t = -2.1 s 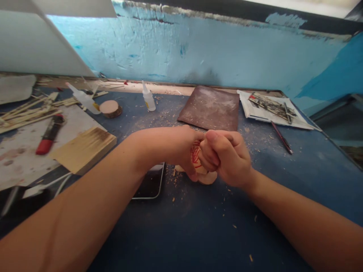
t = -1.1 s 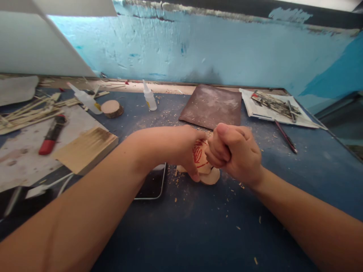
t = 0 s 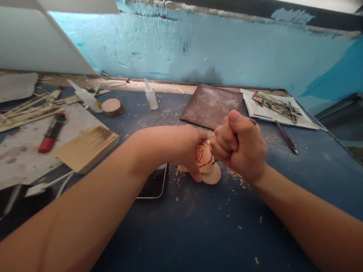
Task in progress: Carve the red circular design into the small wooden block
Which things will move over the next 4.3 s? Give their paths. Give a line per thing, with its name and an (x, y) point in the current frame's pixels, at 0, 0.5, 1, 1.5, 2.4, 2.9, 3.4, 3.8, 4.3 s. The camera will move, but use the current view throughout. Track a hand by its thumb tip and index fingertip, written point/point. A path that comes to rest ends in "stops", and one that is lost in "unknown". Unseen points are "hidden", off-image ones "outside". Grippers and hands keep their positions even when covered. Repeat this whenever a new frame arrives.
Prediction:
thin metal carving tool: (216, 160) (217, 158) (217, 159) (217, 160) (222, 163) (225, 166) (221, 168) (221, 164) (221, 160)
right hand: (232, 104)/(239, 151) (235, 98)/(238, 143) (222, 121)/(224, 153) (233, 106)/(238, 149) (213, 127)/(224, 157) (233, 130)/(242, 156) (232, 126)/(242, 148) (234, 120)/(242, 141) (241, 111)/(250, 135)

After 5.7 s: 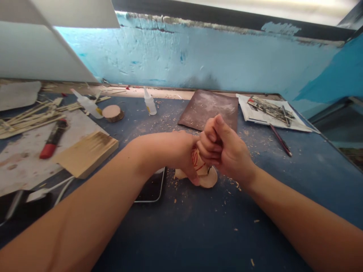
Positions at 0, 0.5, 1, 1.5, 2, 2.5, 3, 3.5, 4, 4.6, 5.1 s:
thin metal carving tool: (209, 168) (207, 168) (214, 156) (208, 162) (212, 157) (208, 166) (212, 161) (207, 166) (213, 160) (210, 164) (208, 167)
left hand: (199, 184)/(200, 159) (199, 185)/(201, 165) (194, 182)/(203, 154) (198, 185)/(204, 157) (200, 190)/(203, 161) (200, 192)/(205, 161) (200, 192)/(203, 156) (201, 194)/(203, 157) (198, 191)/(201, 153) (200, 194)/(201, 159) (198, 191)/(203, 164)
right hand: (213, 115)/(218, 141) (201, 100)/(207, 121) (218, 90)/(220, 118) (210, 95)/(214, 120) (214, 95)/(217, 124) (211, 97)/(218, 124) (216, 94)/(223, 121) (210, 101)/(219, 123) (221, 86)/(227, 118) (210, 100)/(217, 123) (207, 103)/(215, 124)

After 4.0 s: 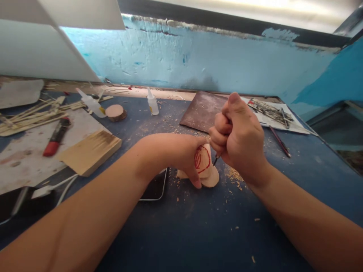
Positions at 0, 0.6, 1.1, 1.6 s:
thin metal carving tool: (216, 159) (213, 163) (211, 166) (218, 161)
left hand: (200, 190)/(202, 153) (202, 192)/(203, 159) (200, 189)/(205, 163) (197, 196)/(202, 158)
right hand: (225, 89)/(229, 118) (214, 101)/(220, 123) (211, 104)/(218, 125) (223, 92)/(231, 122)

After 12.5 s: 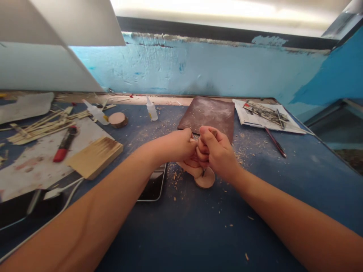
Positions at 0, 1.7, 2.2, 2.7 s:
thin metal carving tool: (204, 169) (219, 170) hidden hidden
right hand: (200, 125)/(206, 143) (222, 170)/(227, 173) unknown

